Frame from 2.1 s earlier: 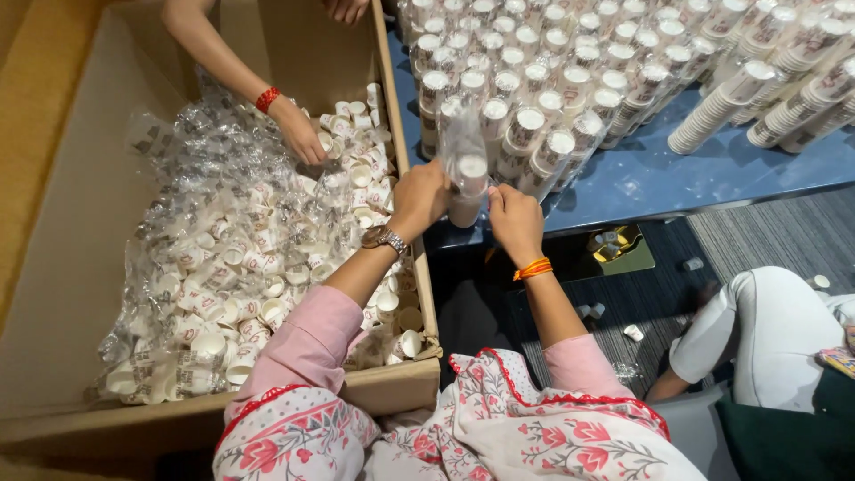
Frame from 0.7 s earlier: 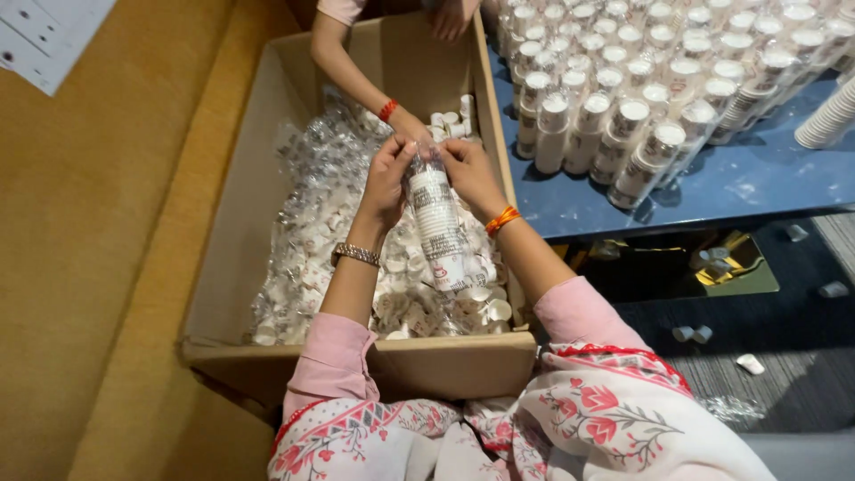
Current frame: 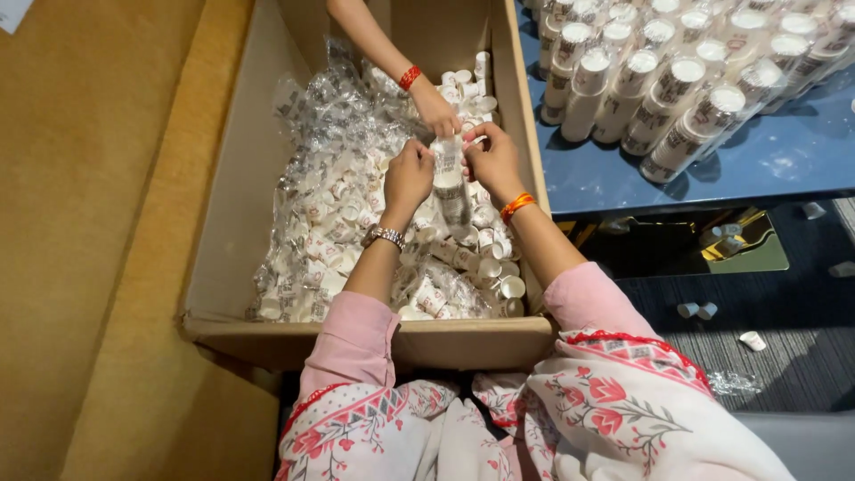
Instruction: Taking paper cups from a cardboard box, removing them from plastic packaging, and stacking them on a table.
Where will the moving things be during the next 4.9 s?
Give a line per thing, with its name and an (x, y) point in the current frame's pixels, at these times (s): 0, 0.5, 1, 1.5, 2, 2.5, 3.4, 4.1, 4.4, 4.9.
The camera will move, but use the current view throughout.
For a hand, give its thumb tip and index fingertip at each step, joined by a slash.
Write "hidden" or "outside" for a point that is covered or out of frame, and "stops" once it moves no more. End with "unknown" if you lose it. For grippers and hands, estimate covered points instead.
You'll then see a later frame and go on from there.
plastic-wrapped stack of paper cups: (452, 187) (444, 192) (443, 176) (450, 185) (446, 185) (446, 199) (767, 122) stops
left hand: (431, 151)/(426, 156) (421, 166)/(429, 161) (438, 156)/(435, 153) (451, 152)/(450, 149) (463, 175)/(451, 137) (431, 141)/(427, 138) (462, 179)/(454, 160) (463, 193)/(451, 173) (468, 204)/(460, 184) (497, 263)/(503, 229)
right hand: (465, 143)/(463, 143) (460, 154)/(451, 151) (470, 167)/(454, 132) (454, 157)/(453, 144) (465, 144)/(468, 135) (472, 185)/(435, 146) (725, 144)/(788, 132) (721, 196)/(762, 177) (584, 191)/(584, 180) (480, 179)/(469, 174)

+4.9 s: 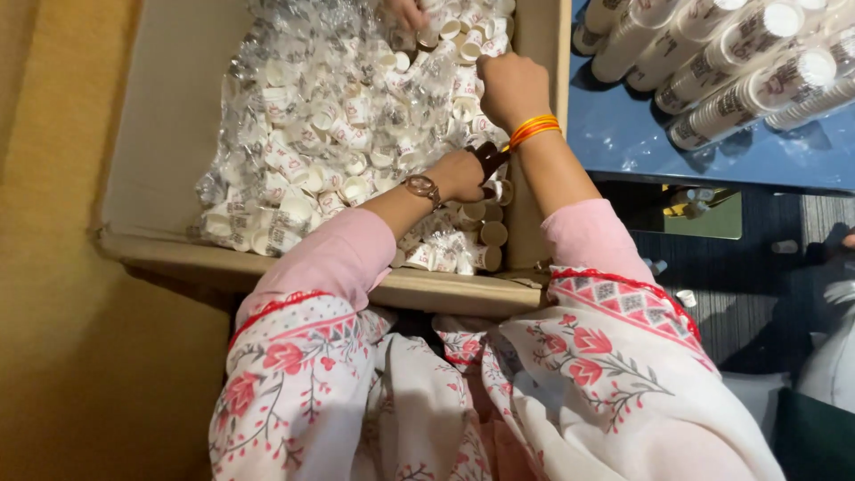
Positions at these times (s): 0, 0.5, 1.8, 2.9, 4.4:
short stack of white paper cups: hidden hidden (485, 28) (452, 83) (438, 91)
left hand: (488, 194)/(502, 157) (476, 157)/(483, 147) (530, 57)/(536, 43) (447, 85)/(444, 97) (431, 70)/(438, 83)
right hand: (494, 91)/(481, 83) (476, 87)/(478, 83) (479, 47)/outside (445, 113)/(434, 39) (436, 116)/(428, 48)

